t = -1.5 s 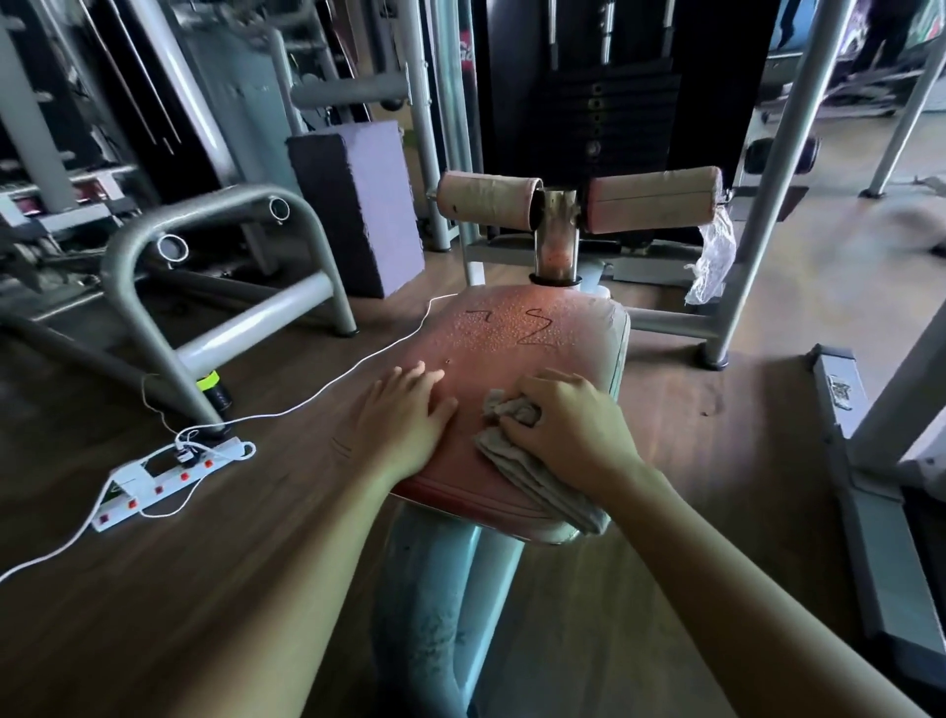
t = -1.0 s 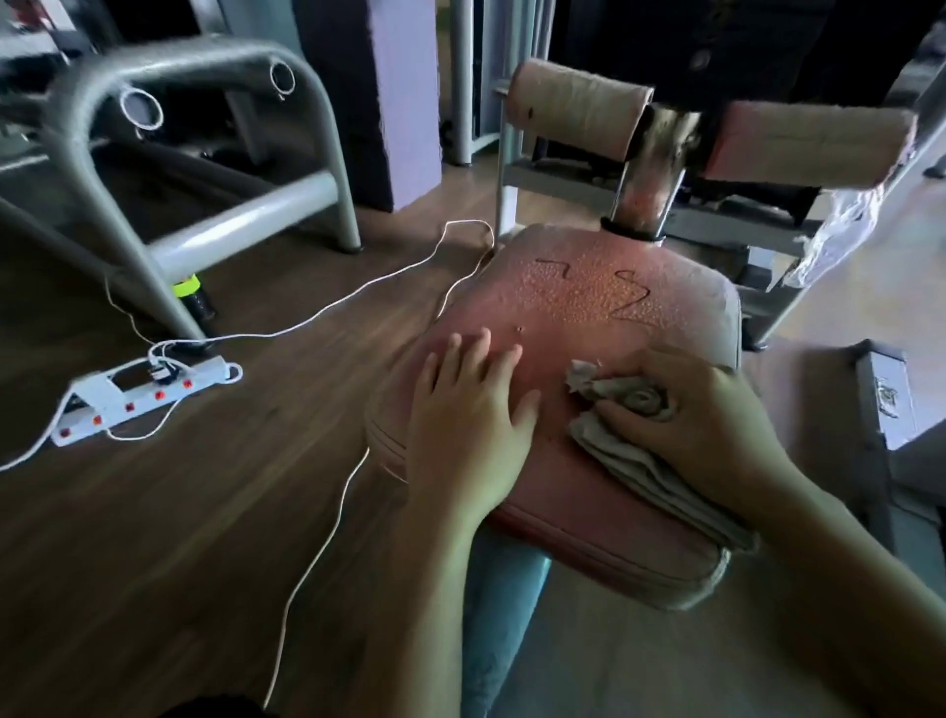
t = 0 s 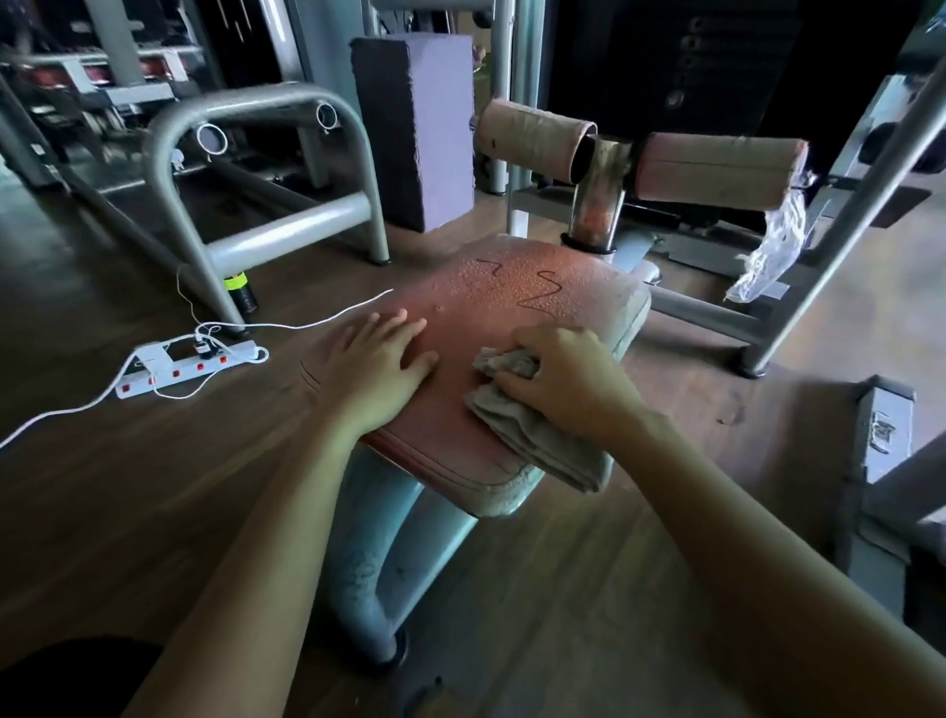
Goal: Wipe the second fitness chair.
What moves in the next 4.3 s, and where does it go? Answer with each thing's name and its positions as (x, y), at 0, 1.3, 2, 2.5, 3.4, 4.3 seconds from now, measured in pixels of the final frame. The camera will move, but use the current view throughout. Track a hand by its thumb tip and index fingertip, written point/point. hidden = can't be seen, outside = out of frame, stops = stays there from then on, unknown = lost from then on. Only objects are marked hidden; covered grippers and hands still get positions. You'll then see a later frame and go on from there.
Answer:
grey cleaning cloth: (529, 422) (531, 516) (528, 536) (559, 474) (586, 460) (525, 374)
left hand: (433, 350)/(423, 316) (461, 378)/(451, 344) (464, 380)/(455, 345) (461, 386)/(453, 345) (466, 383)/(454, 344) (456, 349)/(441, 323)
right hand: (496, 370)/(509, 366) (556, 469)/(560, 464) (542, 498)/(559, 469) (586, 427)/(594, 408) (588, 389)/(591, 371) (505, 325)/(508, 323)

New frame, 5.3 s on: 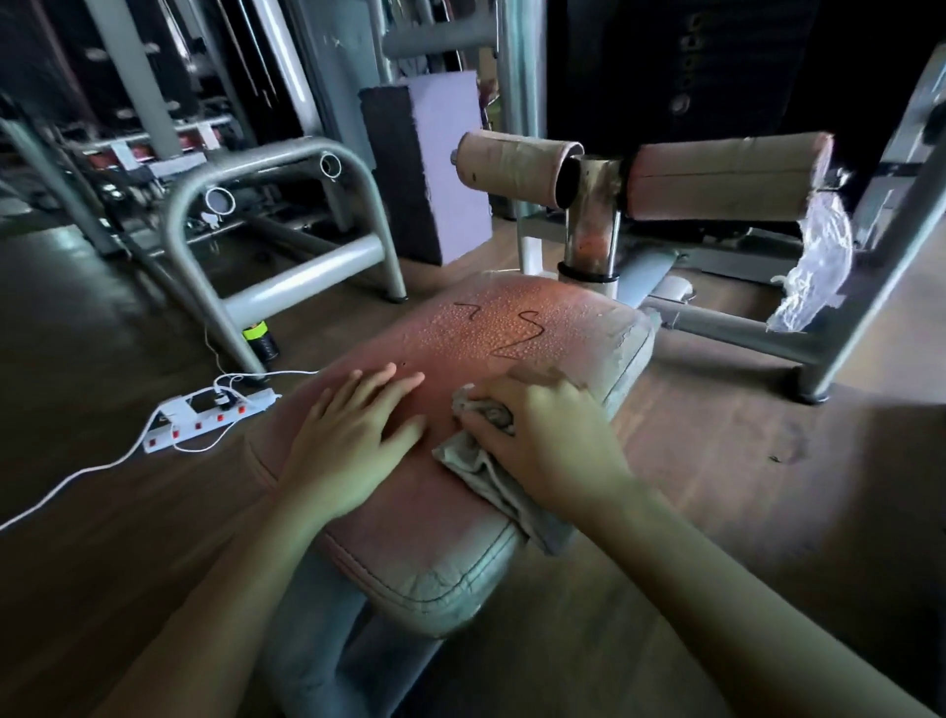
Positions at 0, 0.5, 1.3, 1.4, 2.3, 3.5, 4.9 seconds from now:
grey cleaning cloth: (491, 462) (606, 527) (583, 502) (592, 468) (603, 444) (633, 378) (524, 358)
left hand: (423, 420)/(421, 372) (463, 406)/(422, 375) (458, 403)/(424, 371) (458, 402)/(424, 370) (463, 403)/(427, 370) (463, 403)/(428, 369) (396, 362)/(374, 347)
right hand: (464, 412)/(472, 399) (623, 472)/(619, 450) (596, 447)/(596, 448) (614, 418)/(613, 420) (632, 390)/(625, 396) (670, 336)/(660, 342) (491, 328)/(494, 333)

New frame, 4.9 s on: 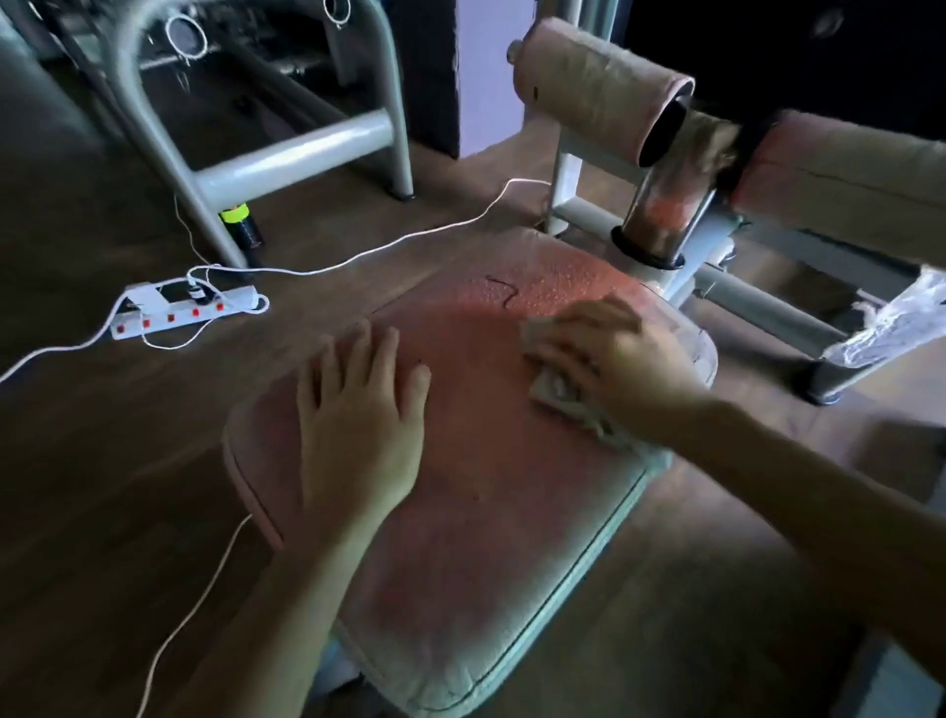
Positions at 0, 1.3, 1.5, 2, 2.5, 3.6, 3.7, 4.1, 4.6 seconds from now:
grey cleaning cloth: (569, 388) (569, 350) (566, 348) (657, 306) (654, 304) (625, 288) (603, 278) (599, 277) (542, 247)
left hand: (414, 369)/(386, 331) (430, 365)/(386, 338) stops
right hand: (538, 348)/(535, 341) (556, 358)/(544, 310) (556, 402)/(546, 325) (635, 279)/(647, 268) (634, 288)/(641, 272) (600, 266)/(611, 262) (581, 247)/(594, 250) (579, 246)/(595, 256) (517, 220)/(530, 227)

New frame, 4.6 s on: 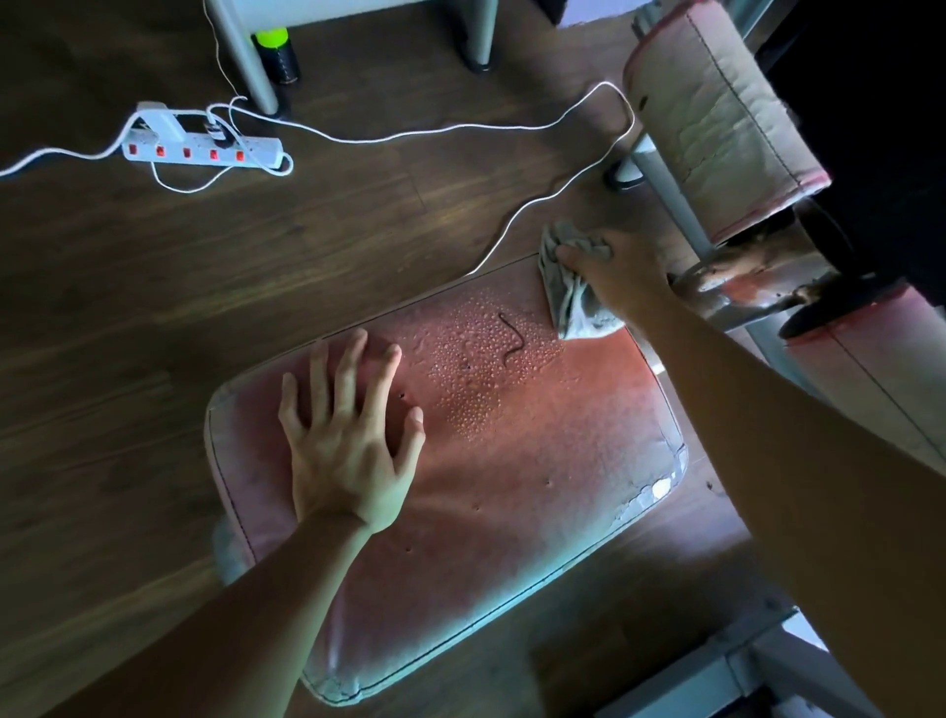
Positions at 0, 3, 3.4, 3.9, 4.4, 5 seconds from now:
grey cleaning cloth: (573, 286) (454, 343) (462, 393) (470, 417) (475, 412) (496, 425)
left hand: (410, 411)/(386, 351) (324, 382)/(350, 334) (328, 393)/(357, 340) (403, 378)/(437, 332) (400, 373)/(437, 331) (390, 391)/(436, 350)
right hand: (558, 250)/(572, 254) (459, 309)/(457, 295) (476, 384)/(482, 359) (481, 413)/(493, 386) (485, 409)/(499, 394) (492, 425)/(528, 425)

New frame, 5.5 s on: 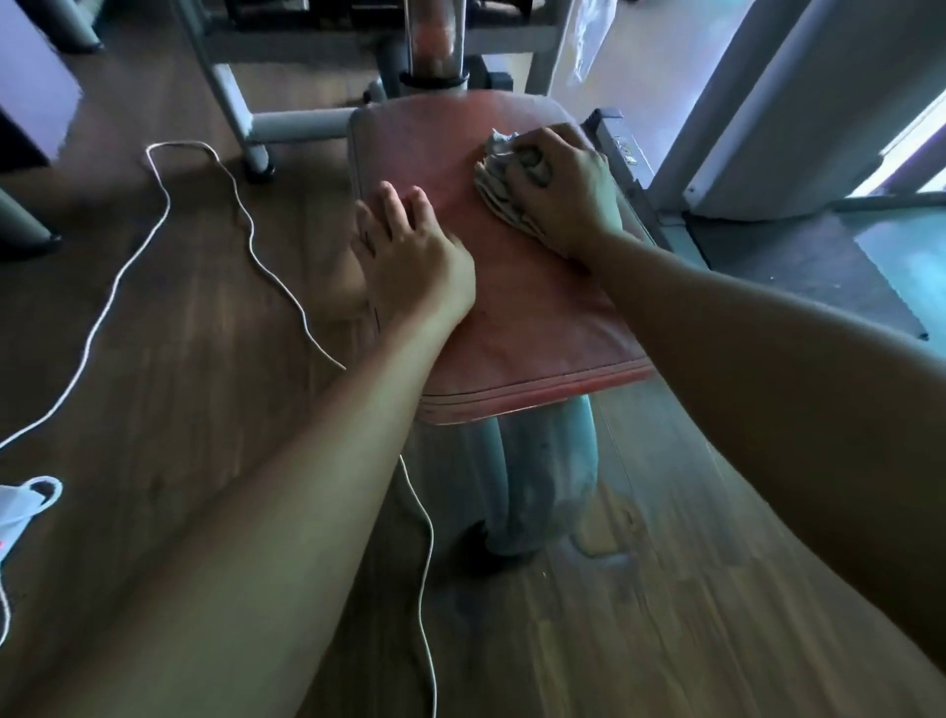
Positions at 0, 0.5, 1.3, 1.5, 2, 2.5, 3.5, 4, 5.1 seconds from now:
grey cleaning cloth: (508, 178) (508, 289) (560, 298) (474, 268) (457, 263) (444, 255) (441, 256) (420, 273) (340, 395)
left hand: (438, 232)/(408, 189) (423, 187)/(433, 179) (556, 297)/(548, 244) (468, 261)/(444, 205) (518, 278)/(483, 202) (478, 252)/(452, 175) (470, 244)/(460, 213) (432, 267)/(430, 226) (339, 364)/(317, 338)
right hand: (511, 162)/(515, 146) (514, 277)/(509, 220) (652, 267)/(651, 201) (627, 256)/(631, 208) (533, 282)/(543, 240) (504, 306)/(511, 245) (512, 295)/(524, 244) (523, 295)/(527, 246) (476, 293)/(498, 253)

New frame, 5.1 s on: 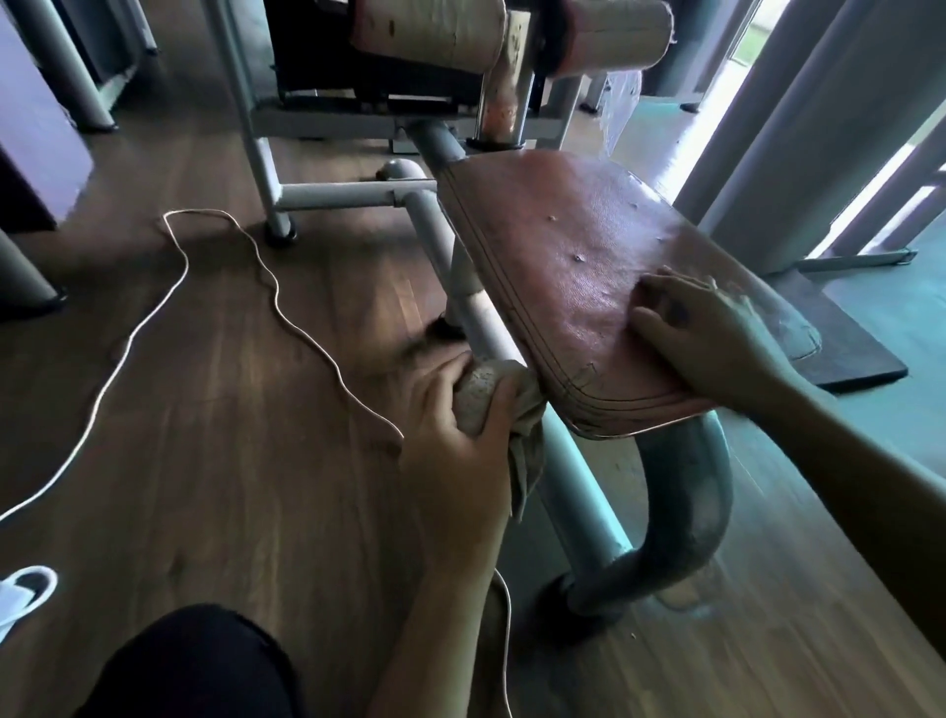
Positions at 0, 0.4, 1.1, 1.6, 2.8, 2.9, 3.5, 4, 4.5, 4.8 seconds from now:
grey cleaning cloth: (503, 412) (544, 420) (536, 414) (511, 377) (502, 353) (501, 348) (499, 369) (493, 340) (478, 303) (487, 320)
left hand: (507, 376)/(471, 354) (548, 397)/(535, 371) (539, 398)/(534, 385) (507, 345)/(509, 343) (499, 313)/(501, 311) (501, 314)/(502, 311) (502, 355)/(483, 321) (494, 313)/(484, 287) (470, 268)/(470, 244) (480, 286)/(480, 266)
right hand: (636, 302)/(628, 272) (582, 298)/(579, 263) (594, 297)/(584, 260) (593, 300)/(581, 263) (555, 260)/(542, 236) (554, 261)/(543, 236) (549, 262)/(540, 239) (516, 206)/(500, 190) stops

